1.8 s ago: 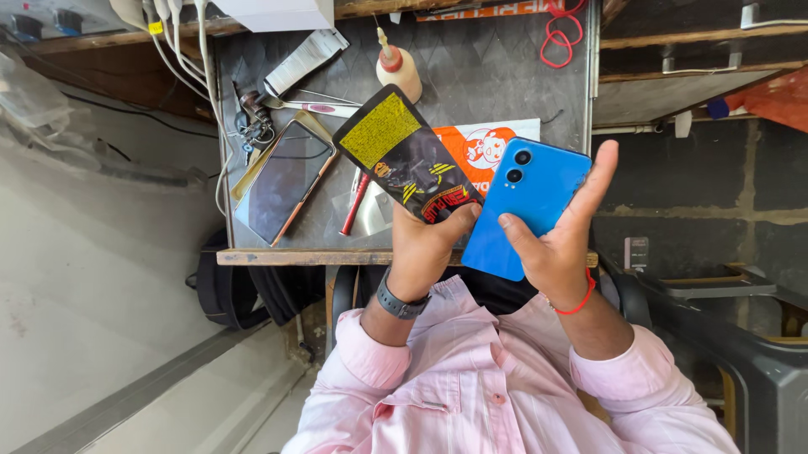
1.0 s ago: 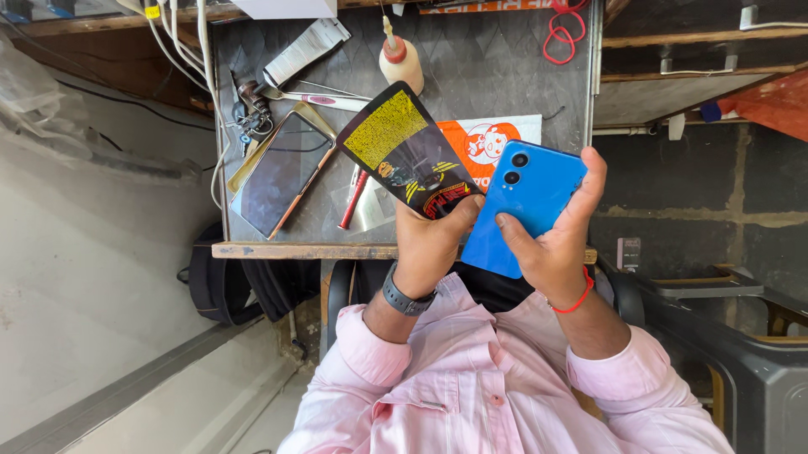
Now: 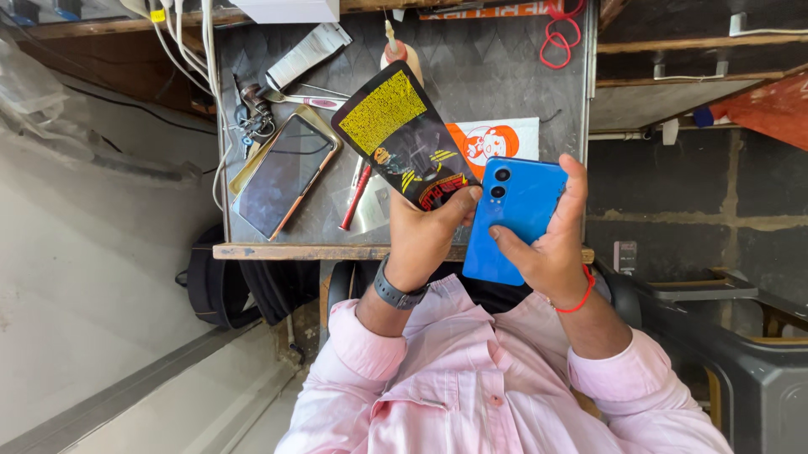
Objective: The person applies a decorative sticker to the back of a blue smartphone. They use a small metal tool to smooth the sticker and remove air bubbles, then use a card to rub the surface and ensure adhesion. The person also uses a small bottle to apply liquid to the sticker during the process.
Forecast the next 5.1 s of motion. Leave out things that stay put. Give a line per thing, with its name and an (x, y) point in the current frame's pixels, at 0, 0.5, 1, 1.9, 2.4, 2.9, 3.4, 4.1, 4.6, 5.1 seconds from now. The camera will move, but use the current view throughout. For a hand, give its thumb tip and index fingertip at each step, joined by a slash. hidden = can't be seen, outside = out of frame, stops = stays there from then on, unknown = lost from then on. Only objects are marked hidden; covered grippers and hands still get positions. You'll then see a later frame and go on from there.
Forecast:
blue smartphone: (515, 221) (523, 216) (537, 202) (552, 183) (548, 188) (547, 190) (548, 194) (551, 192) (545, 193) (543, 189)
black and yellow printed card: (404, 136) (414, 153) (448, 177) (414, 173) (438, 161) (452, 179) (441, 190) (459, 208) (460, 176) (486, 164)
left hand: (477, 191)/(469, 182) (475, 207)/(470, 193) (481, 229)/(481, 212) (461, 227)/(456, 213) (482, 214)/(482, 203) (483, 214)/(483, 200) (483, 215)/(478, 202) (480, 216)/(479, 206) (483, 218)/(481, 208) (478, 227)/(470, 199)
right hand: (497, 229)/(563, 157) (504, 224)/(577, 150) (522, 205)/(602, 144) (541, 181)/(594, 135) (533, 189)/(586, 139) (529, 191)/(590, 142) (532, 195)/(594, 146) (528, 198)/(597, 149) (529, 194)/(588, 145) (530, 186)/(576, 141)

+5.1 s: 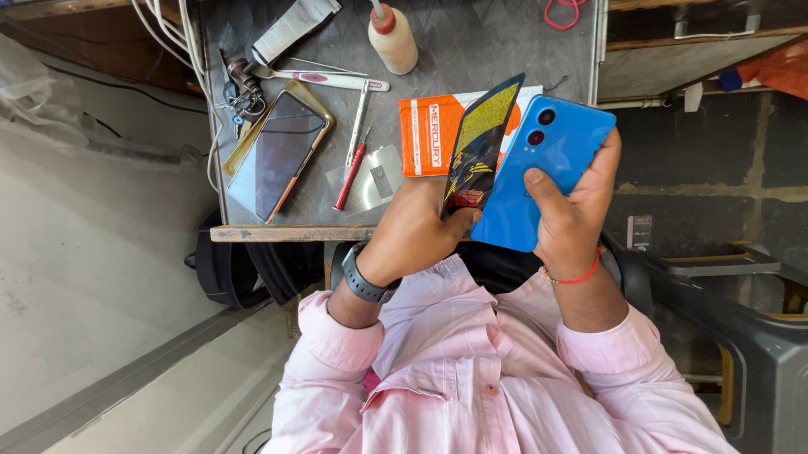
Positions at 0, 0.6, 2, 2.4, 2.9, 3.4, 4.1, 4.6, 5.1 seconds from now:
blue smartphone: (543, 173) (539, 171) (581, 158) (587, 156) (589, 153) (593, 153) (592, 153) (572, 150) (576, 148)
black and yellow printed card: (481, 148) (484, 162) (439, 155) (435, 149) (432, 150) (439, 144) (441, 141) (481, 147) (512, 189)
left hand: (474, 215)/(465, 185) (471, 222)/(467, 198) (485, 207)/(482, 210) (491, 200)/(486, 204) (496, 193)/(492, 199) (500, 192)/(496, 201) (505, 194)/(498, 206) (480, 197)/(475, 190) (461, 222)/(478, 201)
right hand: (529, 170)/(580, 119) (527, 163)/(571, 113) (584, 152)/(635, 121) (597, 151)/(650, 127) (606, 148)/(652, 123) (611, 148)/(659, 122) (613, 148)/(653, 123) (582, 141)/(630, 105) (573, 140)/(622, 103)

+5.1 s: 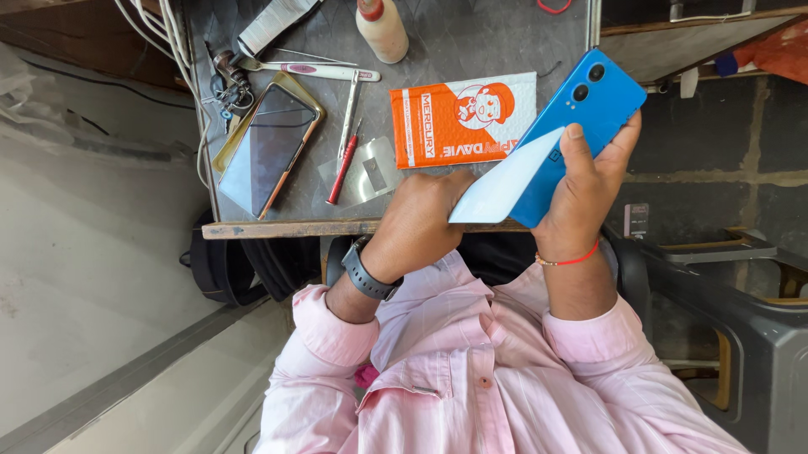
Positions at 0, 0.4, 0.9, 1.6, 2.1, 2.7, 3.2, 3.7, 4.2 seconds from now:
blue smartphone: (572, 135) (572, 135) (577, 138) (587, 138) (590, 136) (592, 135) (592, 134) (595, 131) (569, 134)
black and yellow printed card: (508, 179) (500, 174) (479, 172) (482, 180) (488, 177) (494, 175) (520, 154) (517, 159) (461, 150)
left hand: (457, 213)/(473, 192) (461, 213)/(475, 194) (485, 198)/(484, 191) (496, 199)/(497, 184) (501, 198)/(504, 183) (509, 199)/(512, 184) (515, 199)/(510, 196) (515, 204)/(511, 200) (501, 206)/(501, 201)
right hand: (569, 126)/(618, 86) (572, 127)/(625, 86) (585, 130)/(641, 96) (599, 132)/(654, 104) (602, 131)/(655, 105) (612, 128)/(654, 105) (614, 128)/(656, 106) (616, 125)/(656, 102) (589, 120)/(600, 94)

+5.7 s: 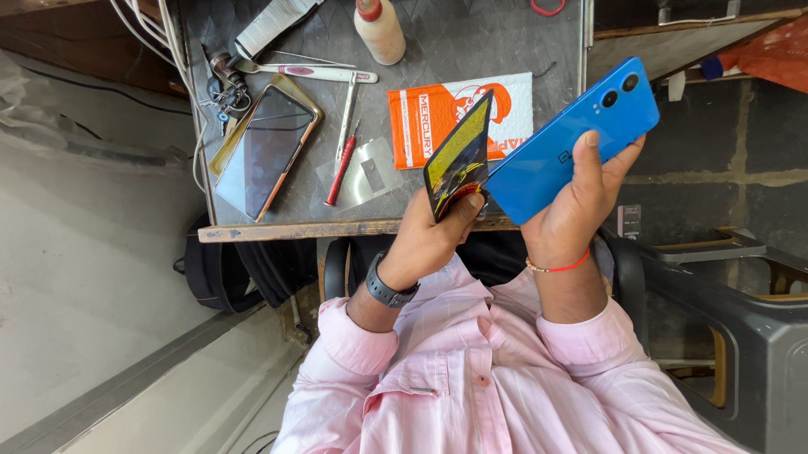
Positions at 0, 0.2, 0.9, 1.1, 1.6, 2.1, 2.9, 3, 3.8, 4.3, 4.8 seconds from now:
blue smartphone: (571, 141) (574, 144) (579, 143) (588, 144) (593, 158) (588, 156) (598, 154) (598, 153) (569, 144) stops
black and yellow printed card: (458, 158) (462, 161) (465, 152) (476, 155) (465, 153) (475, 149) (486, 160) (485, 159) (475, 155) (457, 169) (454, 171)
small squeeze bottle with red cap: (379, 30) (379, 30) (379, 30) (379, 30) (379, 30) (379, 30) (379, 30) (379, 30) (379, 30) (380, 131) (436, 175)
left hand: (477, 196)/(481, 200) (474, 196)/(472, 202) (490, 205)/(488, 223) (491, 206)/(482, 230) (492, 219)/(495, 208) (490, 216)/(488, 207) (499, 222)/(498, 215) (502, 221)/(502, 215) (389, 84)/(312, 12) (363, 136)/(369, 102) (414, 185)/(435, 161)
right hand: (594, 137)/(629, 105) (592, 139)/(634, 105) (634, 152)/(587, 107) (642, 165)/(589, 115) (648, 189)/(606, 121) (636, 188)/(596, 124) (658, 192)/(611, 120) (658, 189)/(609, 120) (638, 138)/(580, 94) stops

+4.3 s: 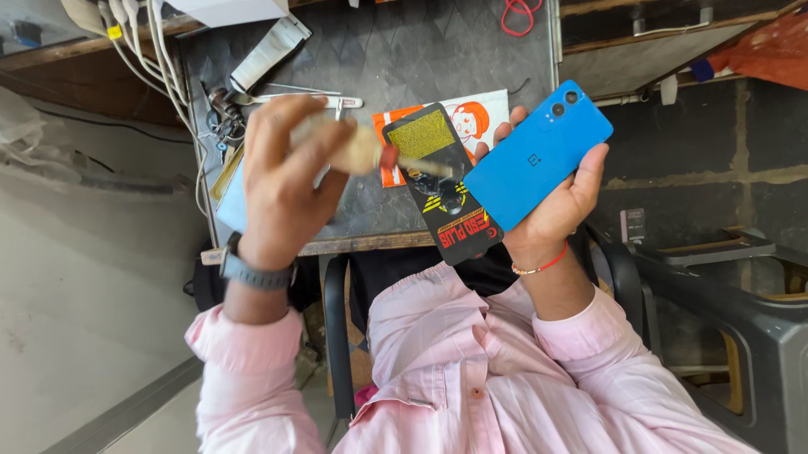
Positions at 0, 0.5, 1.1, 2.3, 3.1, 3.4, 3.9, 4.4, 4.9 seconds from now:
blue smartphone: (538, 155) (537, 153) (538, 152) (565, 157) (553, 168) (557, 167) (560, 168) (489, 179) (488, 176)
black and yellow printed card: (439, 182) (436, 183) (438, 183) (454, 163) (424, 164) (433, 164) (434, 172) (370, 121) (363, 106)
small squeeze bottle with red cap: (356, 150) (404, 187) (410, 195) (349, 61) stops
left hand: (344, 155)/(345, 124) (391, 198)/(406, 174) (396, 204)/(409, 178) (422, 224)/(434, 197) (471, 226)/(465, 212) (477, 229)/(473, 218) (481, 230)/(478, 219) (414, 188)/(404, 164) (399, 166)/(399, 145)
right hand: (608, 149)/(549, 106) (608, 147)/(546, 104) (609, 147)/(549, 103) (647, 169)/(592, 97) (628, 196)/(587, 112) (633, 205)/(589, 114) (633, 212)/(599, 116) (584, 227)/(519, 153) (522, 197)/(498, 167)

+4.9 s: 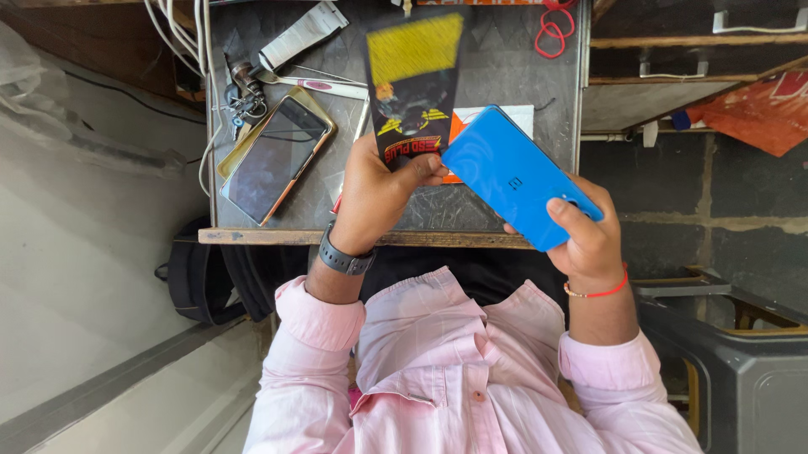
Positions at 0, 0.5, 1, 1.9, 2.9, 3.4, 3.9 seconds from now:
blue smartphone: (520, 178) (519, 167) (521, 174) (535, 175) (531, 204) (542, 210) (533, 218)
black and yellow printed card: (414, 91) (438, 83) (424, 75) (433, 129) (449, 154) (445, 154) (438, 141)
left hand: (440, 155)/(442, 136) (467, 166)/(469, 157) (444, 155)/(447, 139) (452, 197)/(457, 186) (473, 225)/(474, 209) (484, 212)/(484, 203) (489, 207)/(490, 190)
right hand: (554, 201)/(528, 172) (549, 201)/(520, 171) (585, 196)/(532, 166) (606, 199)/(554, 146) (601, 187)/(527, 163) (608, 209)/(537, 165) (598, 211)/(536, 172)

